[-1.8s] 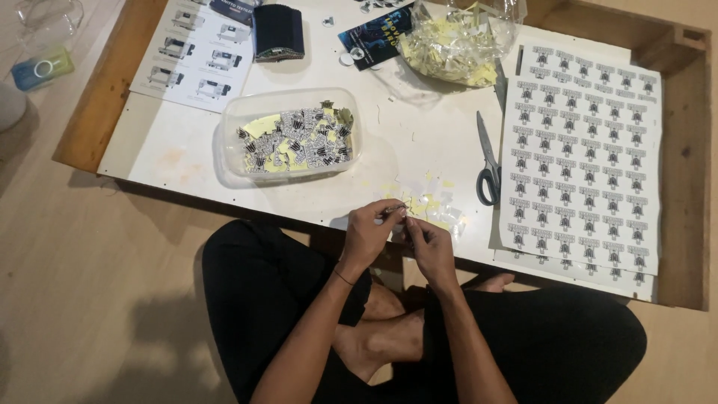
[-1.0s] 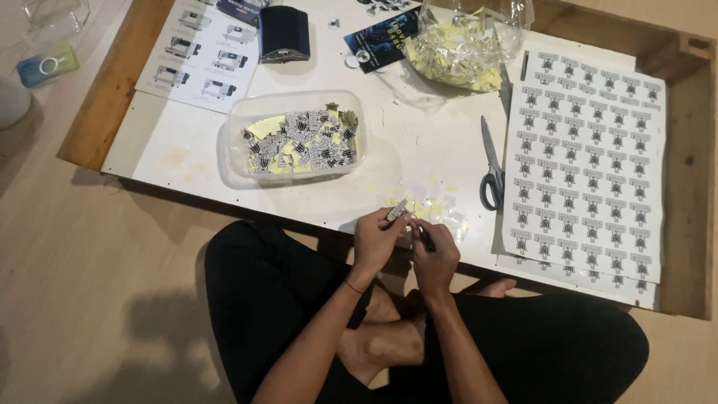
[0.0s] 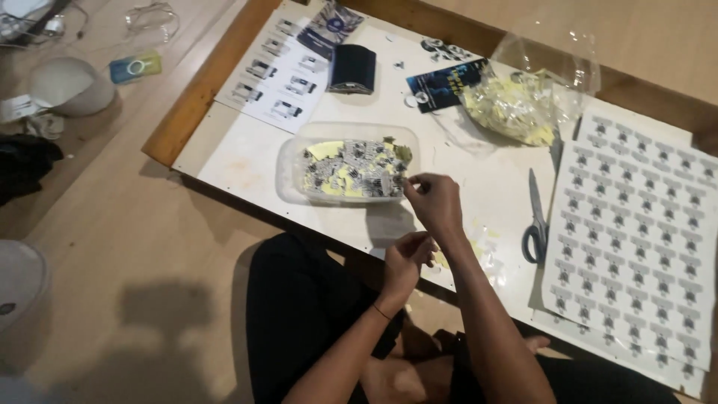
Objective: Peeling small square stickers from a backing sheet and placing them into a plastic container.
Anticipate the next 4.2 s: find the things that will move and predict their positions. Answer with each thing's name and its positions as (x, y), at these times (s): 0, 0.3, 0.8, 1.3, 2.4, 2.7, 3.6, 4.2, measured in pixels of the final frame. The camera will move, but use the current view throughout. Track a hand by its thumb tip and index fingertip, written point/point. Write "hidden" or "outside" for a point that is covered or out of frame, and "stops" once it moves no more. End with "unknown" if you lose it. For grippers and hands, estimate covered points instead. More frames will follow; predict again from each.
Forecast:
small black thread snips: hidden hidden hidden hidden hidden (495, 277) (480, 270) (479, 260)
square printed sticker: hidden hidden (458, 269) (461, 258) (469, 260) (451, 247) (459, 260) (452, 247)
yellow-backed paper square: hidden hidden hidden (458, 257) (479, 269) (481, 258) (505, 272) (505, 272)
left hand: (434, 243)/(434, 239) (434, 243)/(437, 242) (455, 257)/(457, 260) (443, 251)/(449, 254) (458, 249)/(458, 247) (437, 246)/(431, 236) (457, 258)/(459, 245) (439, 253)/(450, 232)
right hand: (405, 189)/(407, 186) (400, 179)/(409, 166) (472, 267)/(483, 263) (468, 264)/(474, 259) (462, 282)/(465, 257) (489, 273)/(480, 253) (462, 261)/(463, 258) (461, 257)/(455, 258)

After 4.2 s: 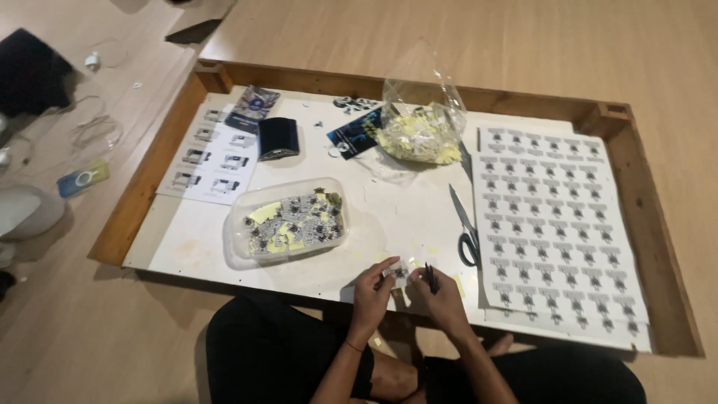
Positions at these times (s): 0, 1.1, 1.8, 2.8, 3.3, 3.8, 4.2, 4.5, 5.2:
small black thread snips: (431, 278) (403, 290) (402, 288) (405, 289) (405, 288) (407, 288) (428, 279) (428, 280) (407, 284)
right hand: (414, 280)/(410, 282) (405, 284)/(396, 300) (404, 281)/(402, 303) (407, 281)/(402, 300) (406, 279)/(405, 302) (407, 279)/(404, 300) (410, 277)/(410, 280) (413, 284)/(414, 273) (411, 281)/(406, 268)

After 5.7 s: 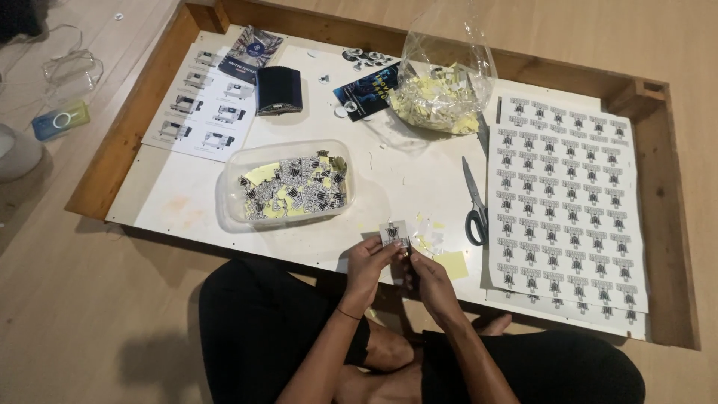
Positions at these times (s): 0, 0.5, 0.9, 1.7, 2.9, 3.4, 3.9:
right hand: (418, 258)/(409, 246) (416, 258)/(408, 245) (416, 257)/(410, 244) (416, 255)/(409, 242) (415, 259)/(408, 247) (413, 257)/(398, 258) (417, 254)/(406, 248)

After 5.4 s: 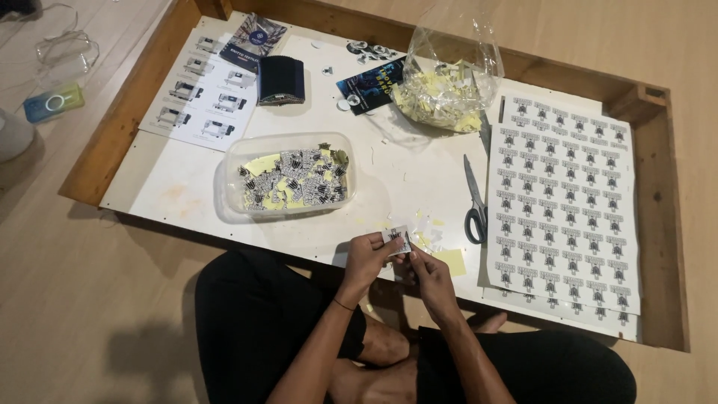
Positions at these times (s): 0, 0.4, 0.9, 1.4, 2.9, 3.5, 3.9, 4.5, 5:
small black thread snips: (409, 256) (411, 251) (413, 245) (411, 245) (428, 247) (435, 240) (430, 242) (440, 241) (434, 243)

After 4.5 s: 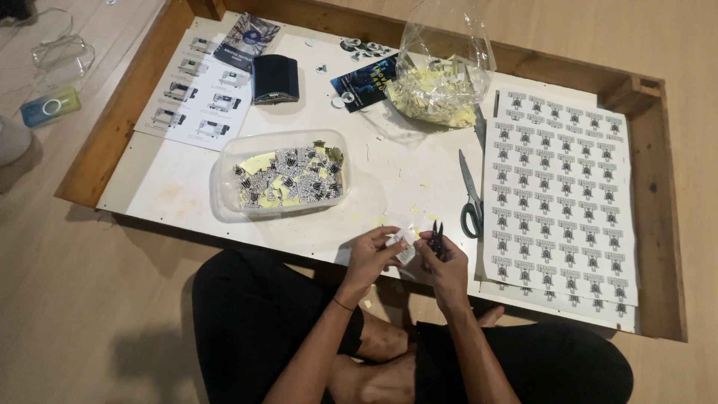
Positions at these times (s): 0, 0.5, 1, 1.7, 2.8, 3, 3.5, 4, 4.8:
small black thread snips: (438, 239) (432, 241) (412, 245) (413, 249) (409, 256) stops
square printed sticker: (402, 248) (404, 238) (390, 225) (397, 229) (395, 234) stops
left hand: (407, 242)/(400, 232) (407, 244)/(402, 237) (392, 233)/(394, 233) (398, 238)/(397, 229) stops
right hand: (416, 246)/(420, 238) (413, 247)/(414, 245) (418, 242)/(406, 260) (419, 243)/(416, 271) (411, 249)/(407, 274) (410, 249)/(403, 272) (410, 250)/(401, 269) (410, 250)/(402, 266) (414, 253)/(402, 251)

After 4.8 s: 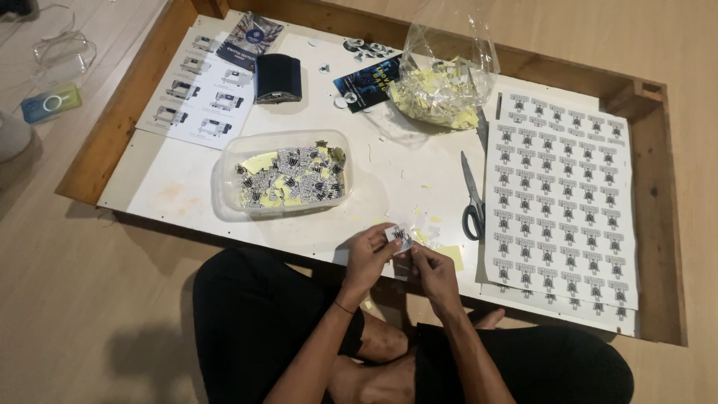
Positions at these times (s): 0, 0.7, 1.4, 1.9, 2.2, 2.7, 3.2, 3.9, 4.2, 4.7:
small black thread snips: (413, 255) (409, 254) (409, 254) (409, 254) (409, 256) (411, 257) (413, 255) (414, 251) (418, 247) (425, 246)
square printed sticker: (399, 238) (398, 246) (399, 245) (399, 244) (401, 246) (403, 248) (405, 250) (403, 253) (403, 256) (395, 235)
right hand: (415, 253)/(402, 251) (411, 252)/(400, 248) (408, 251)/(398, 267) (409, 251)/(398, 266) (407, 250)/(398, 268) (409, 250)/(396, 255) (413, 253)/(403, 252) (415, 248)/(408, 245) (406, 252)/(404, 253) (417, 244)/(408, 252)

